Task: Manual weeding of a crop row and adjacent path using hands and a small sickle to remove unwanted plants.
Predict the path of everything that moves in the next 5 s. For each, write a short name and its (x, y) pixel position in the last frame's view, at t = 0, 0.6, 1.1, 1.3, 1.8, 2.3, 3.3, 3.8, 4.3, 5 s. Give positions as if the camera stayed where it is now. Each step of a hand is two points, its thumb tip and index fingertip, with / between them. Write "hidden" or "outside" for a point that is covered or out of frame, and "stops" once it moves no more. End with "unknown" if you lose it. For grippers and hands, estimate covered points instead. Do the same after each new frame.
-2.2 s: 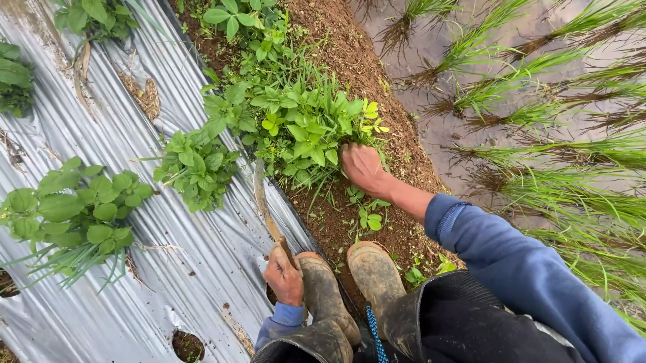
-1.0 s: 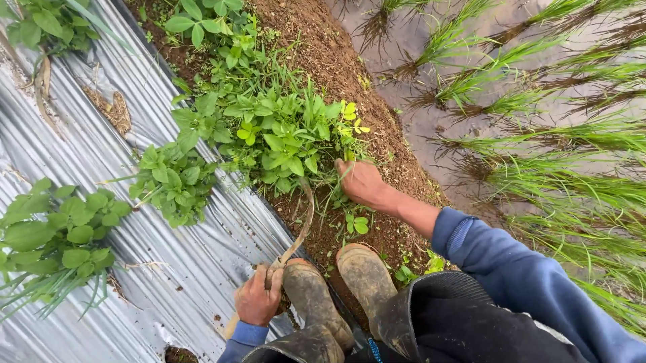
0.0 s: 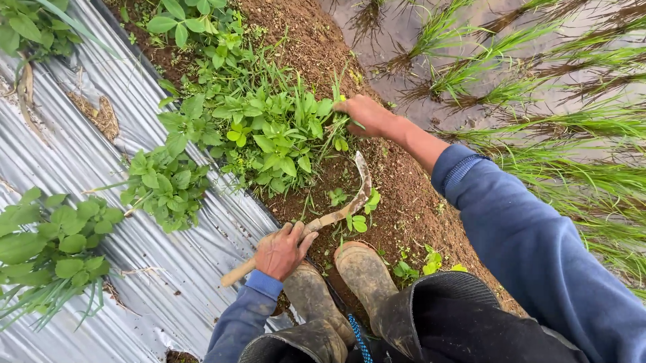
sickle with wooden handle: (311, 227) (317, 220) (325, 206) (325, 211) (324, 206) (306, 236) (296, 222) (300, 203) (304, 206) (294, 197)
bunch of green weeds: (338, 116) (338, 131) (341, 91) (343, 87) (356, 89) (393, 126) (355, 178) (346, 133) (351, 132) (347, 128)
left hand: (314, 235)/(298, 234) (319, 229)/(303, 229) (326, 214)/(310, 219) (324, 223)/(310, 228) (326, 216)/(307, 220) (309, 247)/(289, 250) (304, 230)/(286, 236) (302, 211)/(286, 219) (304, 212)/(290, 223) (299, 205)/(286, 219)
right hand: (350, 126)/(331, 111) (349, 135)/(351, 136) (342, 103)/(346, 117) (339, 99)/(339, 111) (346, 97)/(355, 109) (401, 133)/(396, 131) (374, 174)/(357, 156) (366, 134)/(350, 120) (367, 141)/(350, 123) (364, 134)/(353, 129)

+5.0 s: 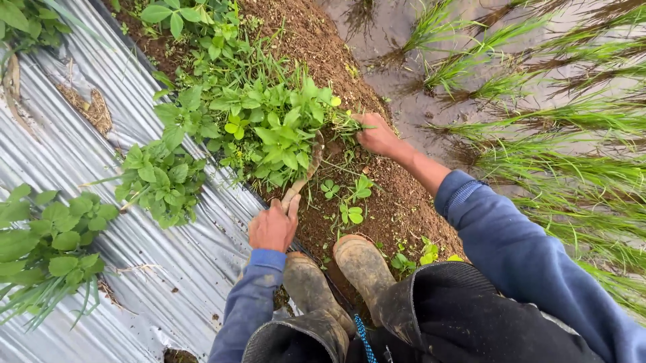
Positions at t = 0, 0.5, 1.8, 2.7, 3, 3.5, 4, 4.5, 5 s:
sickle with wooden handle: (291, 195) (288, 232) hidden (276, 246) (276, 249) (277, 239) (288, 231) (288, 229) (286, 280)
bunch of green weeds: (343, 125) (329, 111) (286, 204) (298, 209) (298, 229) (300, 212) (326, 115) (326, 118) (285, 202)
left hand: (296, 203)/(283, 217) (291, 241)/(276, 253) (293, 237)/(278, 237) (277, 262)/(258, 268) (285, 245)/(272, 247) (284, 246)/(265, 261) (290, 240)/(271, 254) (290, 242)/(273, 257) (277, 302)/(266, 298)
right hand: (361, 132)/(349, 126) (355, 128)/(336, 100) (311, 185)/(293, 187) (332, 193)/(296, 186) (322, 216)/(297, 201) (325, 200)/(307, 188) (344, 150)/(338, 117) (346, 153)/(338, 119) (305, 218)/(266, 185)

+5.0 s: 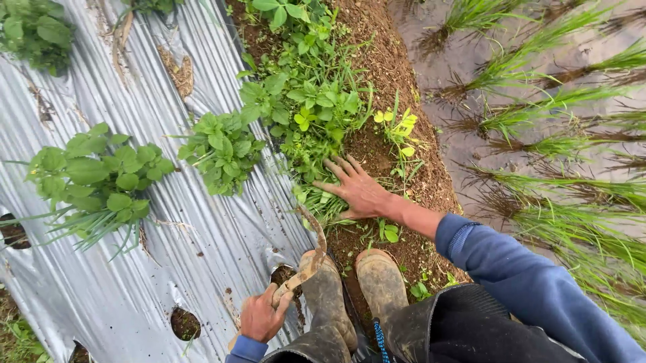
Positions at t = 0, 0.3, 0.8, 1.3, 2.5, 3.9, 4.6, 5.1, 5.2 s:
sickle with wooden handle: (303, 275) (303, 245) (300, 239) (313, 205) (339, 168) (339, 186) (312, 232) stops
bunch of green weeds: (325, 200) (338, 212) (337, 193) (340, 216) (358, 210) (359, 207) (346, 157) (337, 163) (343, 169)
left hand: (290, 294)/(279, 287) (300, 261)/(295, 256) (300, 256)/(298, 268) (312, 221)/(292, 214) (336, 177)/(322, 184) (337, 202)/(321, 210) (307, 247)/(297, 242) stops
right hand: (338, 219)/(313, 179) (340, 195)/(335, 184) (365, 183)/(345, 174) (358, 206)/(340, 191) (384, 207)/(370, 192) (389, 191)/(369, 186) (375, 161)/(359, 126) (349, 145)/(350, 134) (351, 154)/(350, 150)

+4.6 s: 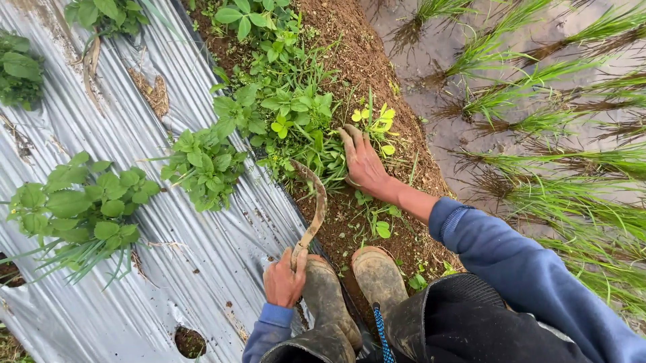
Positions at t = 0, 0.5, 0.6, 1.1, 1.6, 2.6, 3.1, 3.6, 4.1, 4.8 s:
sickle with wooden handle: (307, 238) (311, 241) (311, 238) (315, 226) (327, 200) (295, 251) (282, 250) (282, 246) (303, 227) (310, 243)
bunch of green weeds: (331, 161) (323, 168) (329, 173) (365, 189) (394, 153) (312, 173) (304, 183) (318, 189) (330, 150) (316, 171)
left hand: (303, 254)/(293, 249) (306, 259)/(296, 254) (305, 258)/(293, 252) (313, 237)/(298, 243) (327, 206)/(311, 214) (290, 268)/(276, 264) (279, 269)/(275, 271) (280, 264)/(272, 265) (308, 234)/(289, 240) (309, 258)/(294, 268)
right hand: (361, 162)/(340, 129) (333, 149)/(333, 138) (336, 158)/(335, 153) (371, 184)/(363, 180) (380, 176)/(374, 164) (337, 167)/(323, 160) (325, 164)/(299, 143) (332, 168)/(313, 170) (338, 167)/(335, 160) (340, 169)/(324, 152)

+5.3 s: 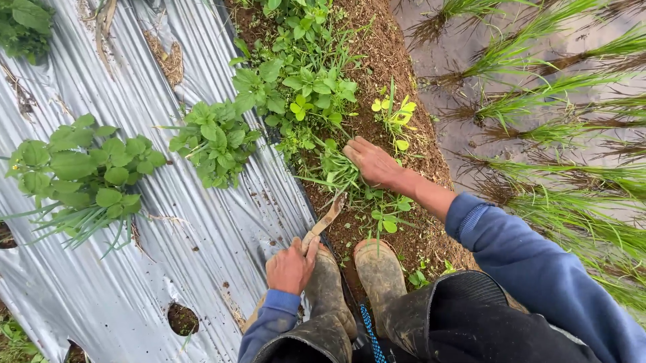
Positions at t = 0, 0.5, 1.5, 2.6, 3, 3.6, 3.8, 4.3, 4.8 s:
sickle with wooden handle: (316, 231) (315, 233) (316, 233) (323, 201) (317, 192) (313, 191) (316, 204) (320, 238) (317, 242)
bunch of green weeds: (337, 169) (286, 162) (332, 177) (333, 147) (331, 149) (335, 178) (334, 174) (325, 160) (333, 173)
left hand: (319, 243)/(301, 256) (319, 243)/(301, 254) (316, 243)/(298, 251) (328, 211)/(306, 219) (322, 198)/(307, 213) (313, 204)/(298, 217) (313, 219)/(300, 232) (314, 252)/(298, 247) (313, 255)/(297, 258)
right hand: (357, 157)/(348, 153) (314, 150)/(287, 134) (354, 180)/(340, 161) (356, 138)/(345, 134) (355, 140)/(347, 138) (351, 163)/(348, 163) (349, 159)/(346, 159) (353, 163)/(327, 137) (342, 155)/(333, 150)

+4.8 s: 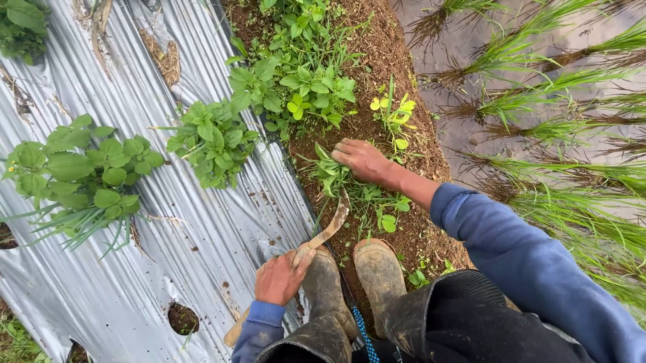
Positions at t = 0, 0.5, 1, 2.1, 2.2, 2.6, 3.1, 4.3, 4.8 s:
sickle with wooden handle: (316, 241) (316, 231) (329, 197) (321, 174) (324, 181) (325, 189) (324, 192) hidden (328, 184)
bunch of green weeds: (331, 171) (328, 139) (338, 129) (343, 173) (347, 172) (324, 132) (311, 123) (315, 165) (328, 154)
left hand: (312, 254)/(296, 257) (317, 241)/(299, 251) (332, 203)/(313, 210) (320, 183)/(307, 193) (320, 191)/(311, 202) (325, 201)/(310, 213) (326, 203)/(310, 215) (328, 183)/(318, 193) (328, 193)/(318, 209)
right hand: (341, 153)/(331, 148) (342, 120)/(325, 115) (357, 119)/(353, 113) (368, 158)/(357, 157) (370, 156)/(359, 156) (344, 115)/(322, 108) (331, 117)/(316, 100) (342, 156)/(335, 158) (354, 150)/(345, 146)

